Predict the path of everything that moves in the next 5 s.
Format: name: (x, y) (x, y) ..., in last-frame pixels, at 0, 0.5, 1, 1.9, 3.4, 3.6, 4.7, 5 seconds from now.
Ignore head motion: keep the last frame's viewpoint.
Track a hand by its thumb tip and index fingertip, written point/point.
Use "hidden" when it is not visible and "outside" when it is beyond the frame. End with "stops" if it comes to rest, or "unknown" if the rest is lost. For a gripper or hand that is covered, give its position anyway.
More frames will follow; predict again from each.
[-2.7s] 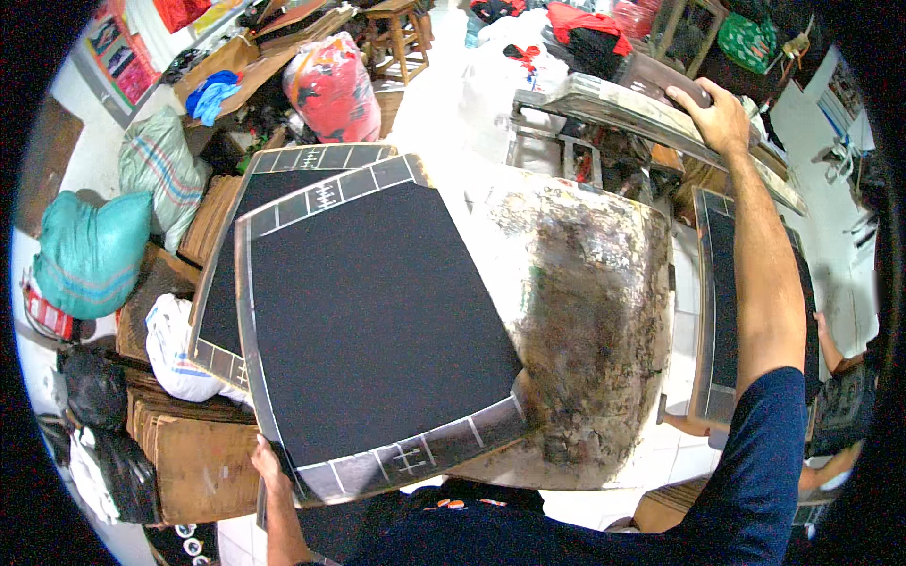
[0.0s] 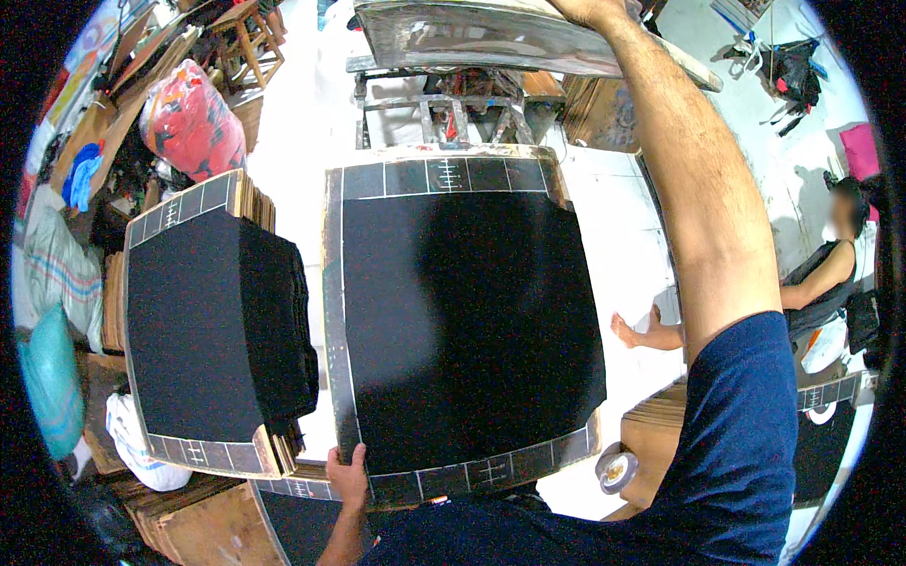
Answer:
wooden squeegee: hidden hidden hidden (481, 225) (487, 248) (491, 246) (478, 192) (473, 173)
left hand: (360, 446)/(345, 449) (361, 443)/(341, 448) (364, 409)/(331, 407) (433, 302)/(378, 271) (434, 308)/(381, 272) (434, 303)/(380, 267) (435, 302)/(388, 272) (435, 302)/(389, 271)

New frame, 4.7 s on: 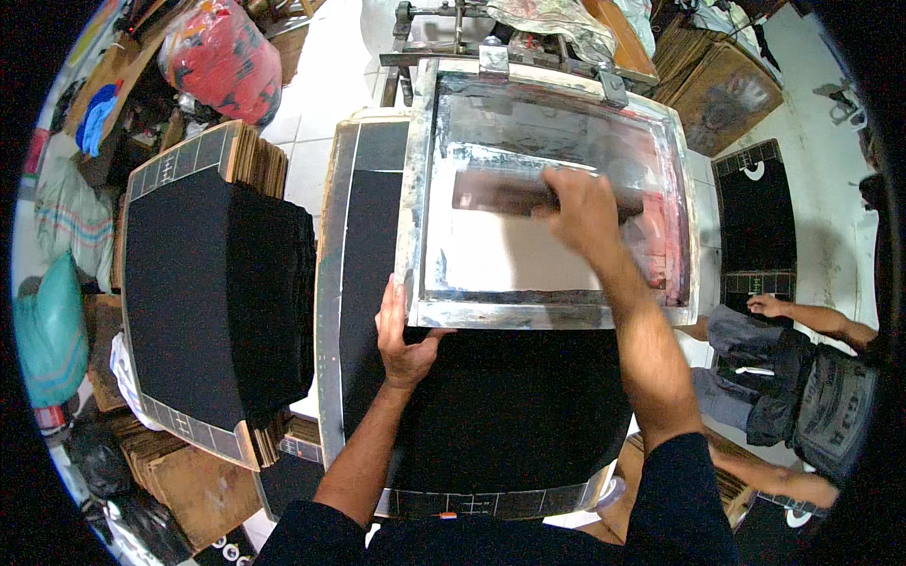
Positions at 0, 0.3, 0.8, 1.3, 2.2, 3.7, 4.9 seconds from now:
board with black shirt: (201, 294) (201, 294) (201, 294) (201, 294) (184, 305) (544, 343) (486, 346)
wooden squeegee: (538, 194) (536, 163) (540, 306) outside outside outside outside
hinged screen printing frame: (552, 198) (551, 195) (565, 204) (667, 94) (641, 30) (662, 40) (683, 7)
left hand: (453, 326)/(397, 284) (453, 325)/(399, 283) (453, 324)/(397, 278) (332, 210)/(212, 127) (264, 438)/(261, 407) (354, 395)/(367, 401) (354, 410)/(319, 402)
right hand: (541, 212)/(543, 178) (537, 183)/(543, 152) (539, 322)/(545, 294) (644, 23)/(718, 15) outside outside unknown

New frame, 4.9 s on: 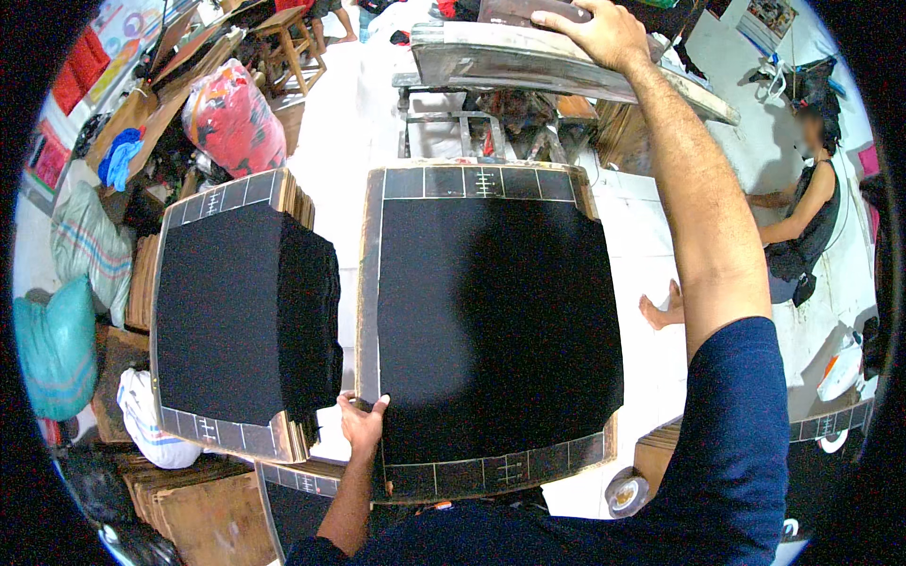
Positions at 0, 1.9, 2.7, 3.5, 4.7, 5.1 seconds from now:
wooden squeegee: (531, 13) (515, 223) (519, 254) (522, 238) (524, 276) (538, 185)
hinged screen printing frame: (559, 68) (525, 203) (524, 204) (526, 204) (524, 202) (545, 157)
left hand: (386, 398)/(352, 397) (465, 311)/(415, 274) (464, 308)/(415, 272) (463, 308)/(410, 271) (466, 301)/(418, 267) (477, 227)/(396, 183)
right hand: (541, 19)/(579, 25) (511, 225)/(513, 208) (524, 261)/(520, 240) (527, 246)/(521, 232) (532, 289)/(525, 267) (522, 202)/(558, 171)

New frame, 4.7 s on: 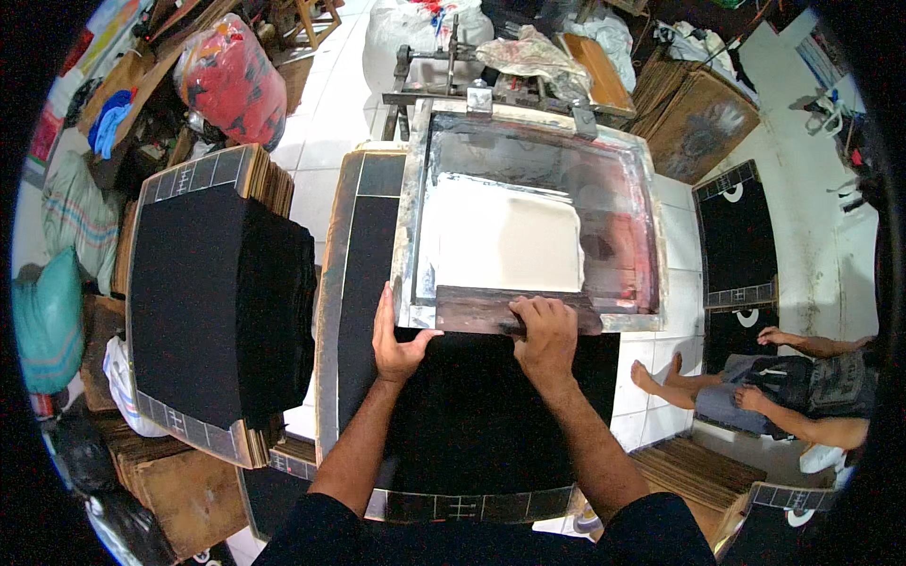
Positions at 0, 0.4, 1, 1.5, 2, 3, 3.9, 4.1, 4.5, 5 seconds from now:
board with black shirt: (205, 304) (205, 304) (205, 304) (205, 304) (200, 318) (352, 330) (464, 359) (472, 355) (474, 351) (474, 343)
wooden squeegee: (514, 313) (547, 229) outside outside outside outside (572, 3) outside outside (569, 36)
hinged screen printing frame: (529, 219) (564, 191) (598, 78) (598, 74) (585, 82) (590, 58) (601, 85) (606, 78) (607, 47) (591, 27)
left hand: (442, 329)/(386, 287) (449, 276)/(338, 210) (239, 406)/(229, 394) (260, 441)/(243, 423) (283, 437)/(293, 406) (240, 473)/(261, 485) (326, 454)/(324, 456) (351, 461)/(331, 453) (350, 456)/(322, 447) (350, 450)/(319, 444)
right hand: (522, 330)/(517, 304) (518, 250)/(580, 210) (576, 15)/(635, 12) (588, 4)/(641, 12) (596, 10)/(650, 16) outside (573, 26)/(640, 4) (575, 20)/outside outside outside

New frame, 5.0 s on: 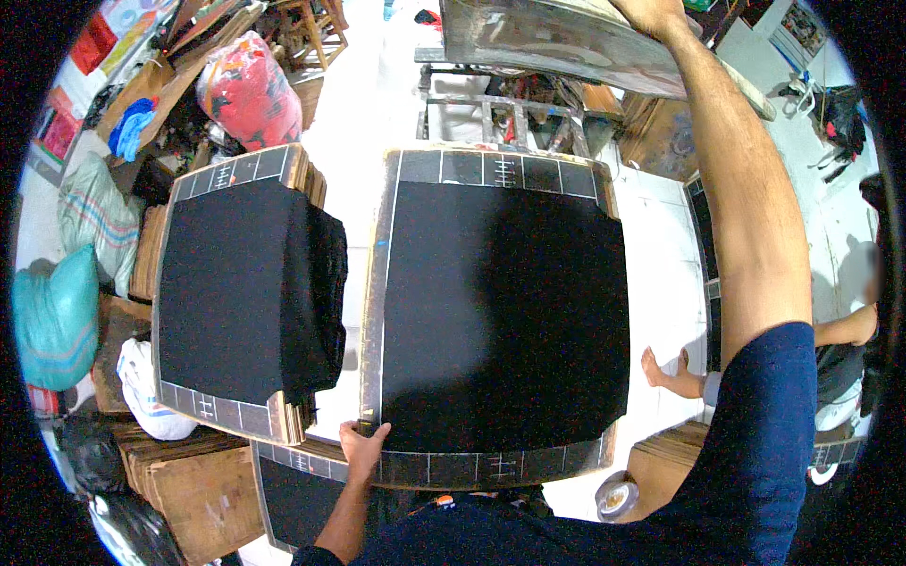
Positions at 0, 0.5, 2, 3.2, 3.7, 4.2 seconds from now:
wooden squeegee: (567, 50) (564, 105) (531, 193) (537, 244) (536, 239) (526, 187)
hinged screen printing frame: (580, 42) (566, 137) (543, 194) (548, 200) (541, 195) (541, 195)
left hand: (386, 424)/(354, 422) (462, 189)/(471, 183) (477, 302)/(428, 261) (475, 294)/(425, 255) (475, 295)/(429, 259) (475, 297)/(432, 260)
right hand: outside (574, 111)/(614, 88) (528, 203)/(533, 186) (543, 249)/(537, 233) (536, 247)/(535, 223) (531, 199)/(531, 178)

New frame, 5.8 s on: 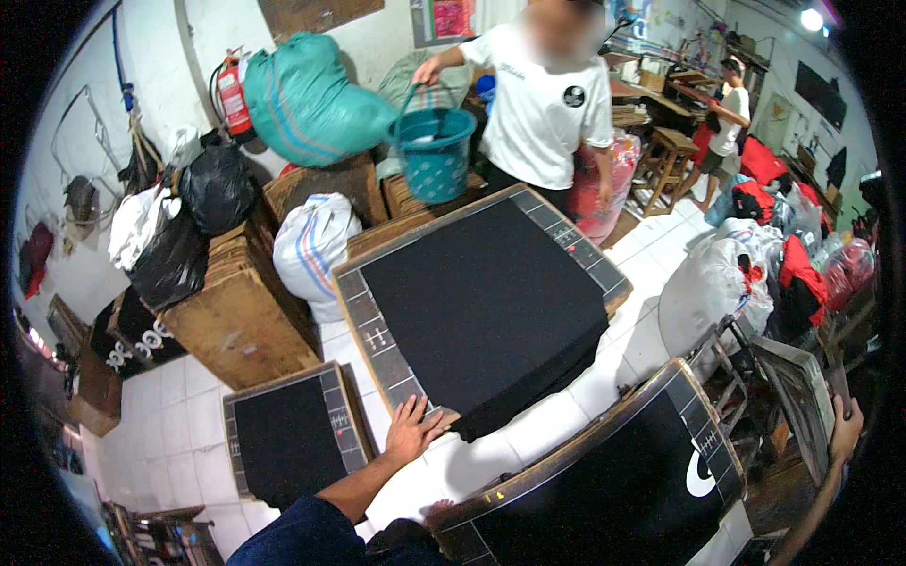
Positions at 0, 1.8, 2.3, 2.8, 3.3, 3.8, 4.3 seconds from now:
board with black shirt: (481, 304) (554, 440) (601, 498) (627, 561) (582, 533) (582, 525) (593, 516)
wooden squeegee: hidden hidden hidden hidden (827, 390) (838, 370) hidden
hinged screen printing frame: hidden hidden hidden (799, 435) (805, 434) (816, 420) (828, 406)
left hand: (443, 432)/(443, 412) (424, 475)/(424, 484) (479, 499)/(479, 506) (527, 539)/(535, 533) (463, 488)/(452, 499) (483, 495)/(464, 483) (497, 487)/(477, 471)

